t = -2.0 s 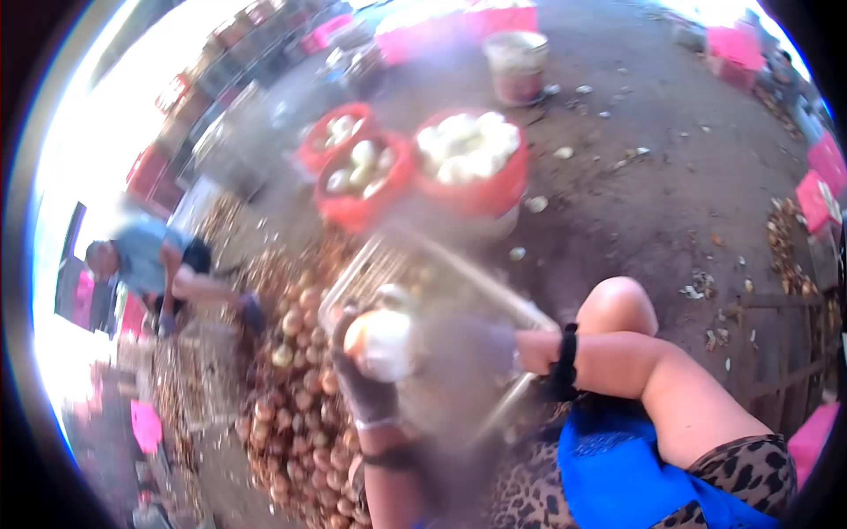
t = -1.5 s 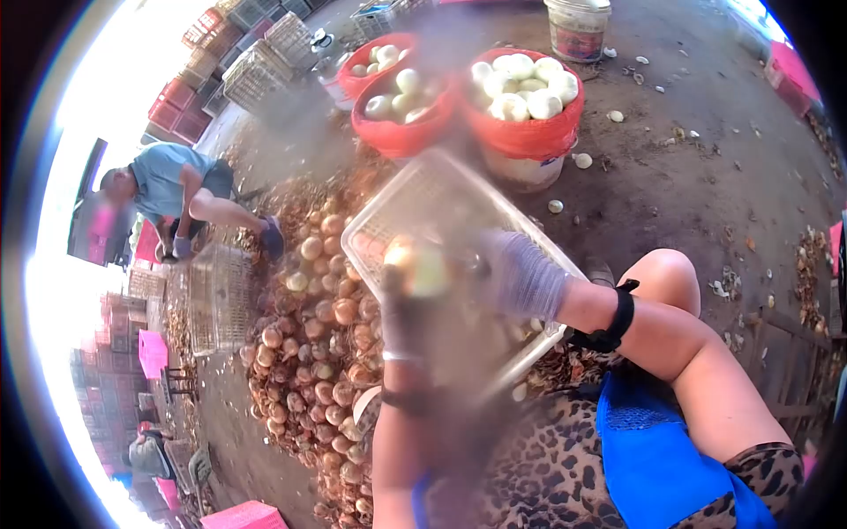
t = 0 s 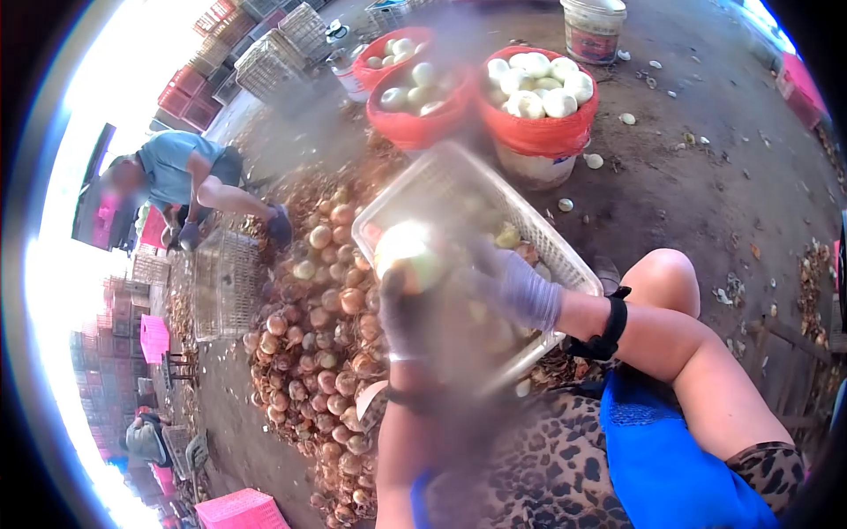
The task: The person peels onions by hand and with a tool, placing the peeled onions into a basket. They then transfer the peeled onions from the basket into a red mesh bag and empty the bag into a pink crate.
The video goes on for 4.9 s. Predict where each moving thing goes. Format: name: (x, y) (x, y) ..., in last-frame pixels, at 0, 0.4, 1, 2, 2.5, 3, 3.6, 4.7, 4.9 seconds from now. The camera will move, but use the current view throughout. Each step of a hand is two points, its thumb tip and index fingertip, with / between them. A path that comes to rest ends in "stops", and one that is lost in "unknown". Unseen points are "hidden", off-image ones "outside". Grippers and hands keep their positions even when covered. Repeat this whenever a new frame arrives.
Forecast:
pale white onion: (408, 257) (413, 246) (420, 273) (425, 289) (440, 313) (442, 269) (446, 251) (420, 268) (436, 238)
small curved knife: hidden hidden hidden (500, 241) (483, 233) (494, 185) (632, 21) (522, 250) (514, 263)
left hand: (389, 275)/(423, 234) (394, 264)/(420, 227) (411, 264)/(417, 234) (377, 309)/(420, 235) (402, 313)/(432, 242) (447, 279)/(437, 235) (415, 251)/(469, 214) (456, 285)/(428, 247) (411, 236)/(430, 214)
right hand: (459, 278)/(454, 230) (461, 258)/(444, 220) (483, 216)/(471, 209) (486, 230)/(478, 205) (491, 292)/(500, 288) (476, 250)/(482, 259) (672, 68)/(672, 95) (528, 213)/(534, 214) (545, 267)/(543, 262)

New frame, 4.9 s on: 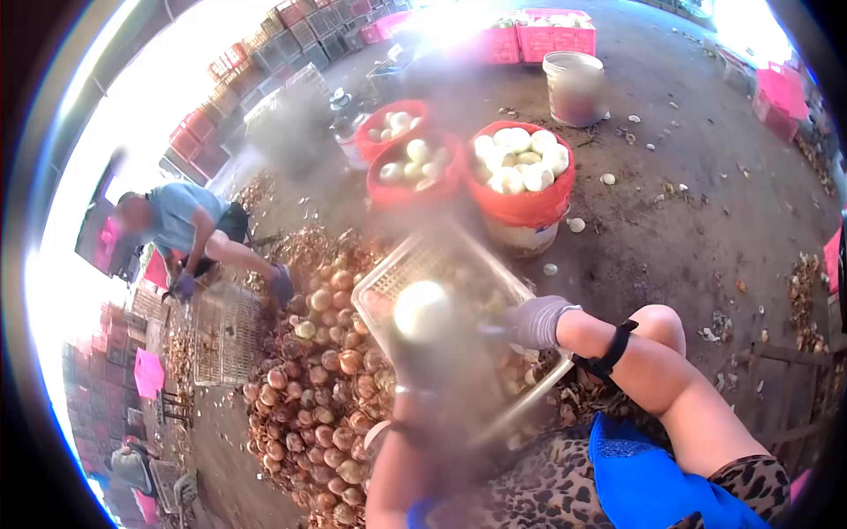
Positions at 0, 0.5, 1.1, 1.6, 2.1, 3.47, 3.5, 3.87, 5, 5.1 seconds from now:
round golden-skinned onion: hidden hidden hidden (332, 360) (370, 336) (402, 345) (403, 345) (403, 337) (417, 333) (417, 327)
small curved knife: (492, 329) (483, 322) (447, 355) (424, 336) hidden (426, 330) (428, 328) (436, 331) (465, 323) (462, 321)
left hand: (403, 310)/(419, 290) (291, 299)/(305, 285) (342, 362)/(335, 368) (320, 367)/(332, 357) (345, 342)/(368, 310) (364, 350)/(400, 323) (370, 351)/(401, 321) (380, 348)/(399, 317) (374, 336)/(412, 301) (385, 332)/(430, 304)
right hand: (519, 331)/(518, 327) (505, 333)/(501, 322) (457, 358)/(455, 347) (427, 342)/(425, 333) (401, 344)/(394, 311) (454, 341)/(467, 334) (456, 348)/(466, 340) (462, 361)/(459, 353) (445, 339)/(440, 312) (449, 341)/(442, 309)

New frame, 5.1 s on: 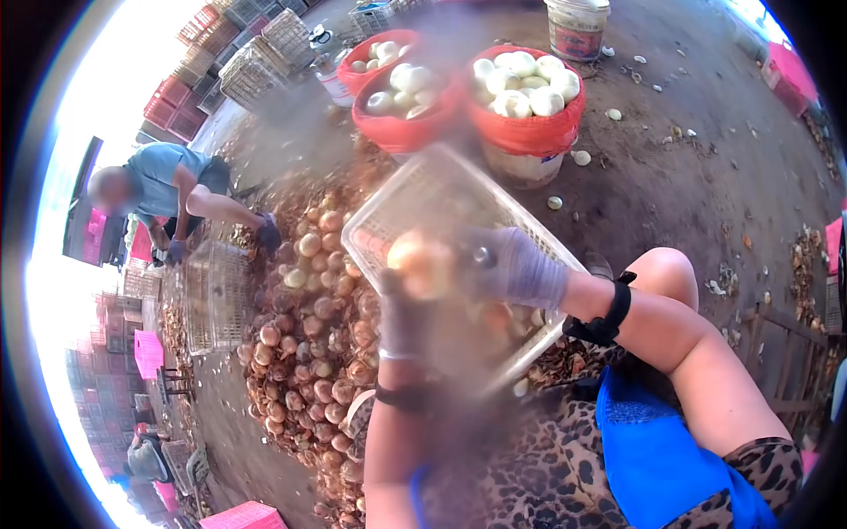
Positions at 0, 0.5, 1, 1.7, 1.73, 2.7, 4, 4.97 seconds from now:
round golden-skinned onion: (421, 264) (436, 265) (426, 281) (412, 265) (410, 266) (393, 257) (405, 272) (424, 270)
small curved knife: (476, 255) (444, 279) (460, 281) (462, 252) (461, 253) (439, 255) hidden (500, 203)
left hand: (382, 274)/(436, 236) (435, 278)/(435, 242) (426, 295)/(439, 253) (429, 290)/(400, 238) (422, 291)/(399, 239) (370, 270)/(393, 234) (362, 304)/(416, 242) (399, 287)/(431, 237)
right hand: (462, 281)/(450, 242) (474, 280)/(460, 243) (480, 270)/(461, 236) (451, 275)/(443, 260) (451, 276)/(444, 261) (450, 272)/(433, 252) (464, 222)/(454, 221) (487, 211)/(484, 204)

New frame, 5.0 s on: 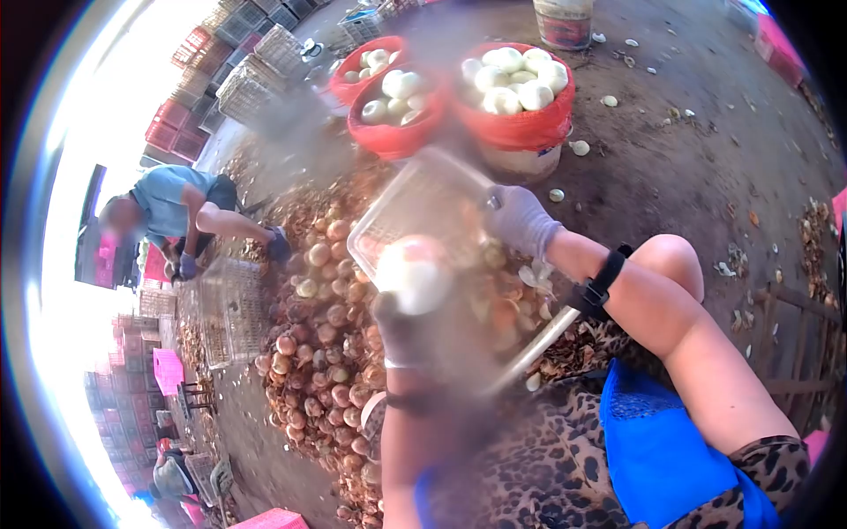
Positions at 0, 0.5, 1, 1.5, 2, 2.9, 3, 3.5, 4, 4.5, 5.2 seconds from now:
round golden-skinned onion: (413, 274) (420, 268) (409, 269) (411, 269) (417, 267) (429, 287) (437, 287) (417, 277) (435, 275) (415, 274) (430, 264)
small curved knife: (487, 202) (466, 228) (442, 257) (451, 255) hidden hidden hidden (510, 130) hidden hidden (506, 208)
left hand: (388, 292)/(421, 242) (425, 288)/(428, 244) (410, 302)/(400, 244) (420, 311)/(406, 236) (413, 311)/(414, 242) (373, 291)/(430, 245) (373, 285)/(428, 248) (397, 286)/(416, 247) (413, 294)/(411, 238) (401, 299)/(404, 244) (373, 272)/(424, 234)
right hand: (474, 212)/(472, 205) (460, 259)/(433, 227) (463, 279)/(428, 238) (472, 273)/(443, 252) (469, 250)/(447, 238) (440, 250)/(435, 242) (441, 238)/(436, 237) (488, 173)/(480, 167) (493, 192)/(490, 193) (459, 247)/(451, 204) (513, 214)/(516, 186)

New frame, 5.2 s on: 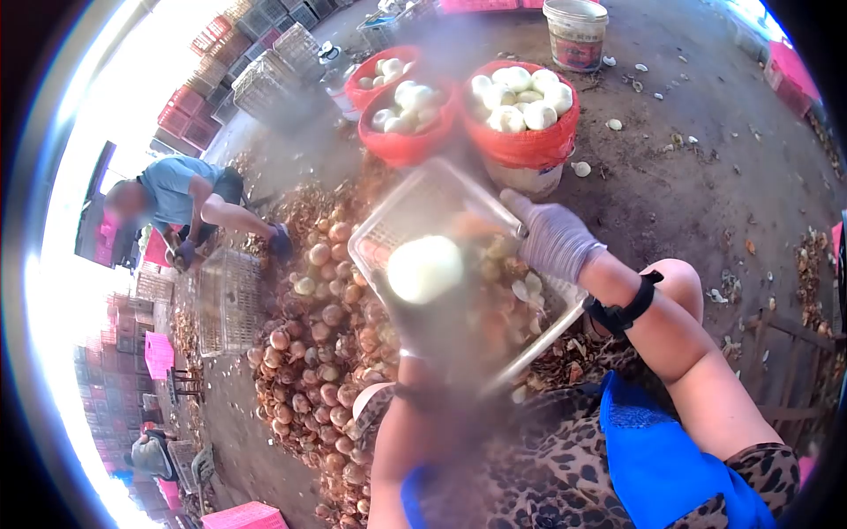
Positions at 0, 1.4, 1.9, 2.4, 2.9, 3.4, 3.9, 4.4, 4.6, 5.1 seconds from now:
orange-brown onion: hidden hidden hidden (344, 347) (393, 263) (386, 256) (422, 277) (383, 285) (401, 287) (415, 291)
small curved knife: (500, 222) (446, 297) (441, 290) (418, 300) (432, 284) (453, 258) (423, 267) (396, 276) (386, 279) hidden
left hand: (372, 271)/(422, 241) (356, 358)/(344, 353) (364, 316)/(354, 308) (324, 343)/(338, 334) (375, 284)/(355, 237) (411, 266)/(391, 240) (418, 276)/(423, 264) (353, 281)/(382, 258) (365, 278)/(404, 266) (405, 287)/(407, 268)
right hand: (506, 228)/(512, 202) (453, 311)/(457, 290) (449, 298)/(443, 282) (428, 308)/(427, 296) (421, 254)/(395, 245) (428, 292)/(427, 271) (435, 251)/(438, 242) (426, 259)/(424, 230) (404, 300)/(403, 281) (427, 255)/(431, 251)

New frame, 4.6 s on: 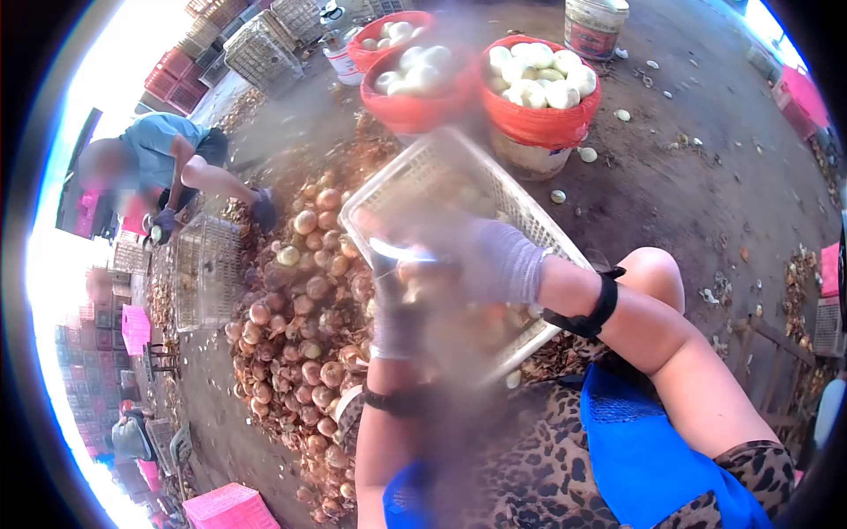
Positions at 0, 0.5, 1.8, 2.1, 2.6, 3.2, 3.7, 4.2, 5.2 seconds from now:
orange-brown onion: (421, 264) (442, 271) (394, 266) (393, 267) (398, 280) (416, 291) (447, 298) (453, 315) (431, 277)
small curved knife: (408, 255) hidden (438, 263) (441, 264) (444, 275) (454, 284) (457, 259) (467, 260) (490, 261)
left hand: (380, 253)/(423, 241) (437, 267)/(428, 243) (377, 271)/(400, 239) (380, 268)/(398, 243) (378, 279)/(387, 250) (389, 295)/(417, 259) (397, 270)/(459, 263) (418, 290)/(460, 278) (373, 284)/(430, 233)
right hand: (430, 281)/(426, 258) (447, 230)/(450, 225) (460, 281)/(463, 277) (461, 284)/(466, 283) (494, 294)/(493, 283) (471, 313)/(470, 313) (476, 287)/(466, 253) (475, 280)/(464, 274) (469, 285)/(445, 250)

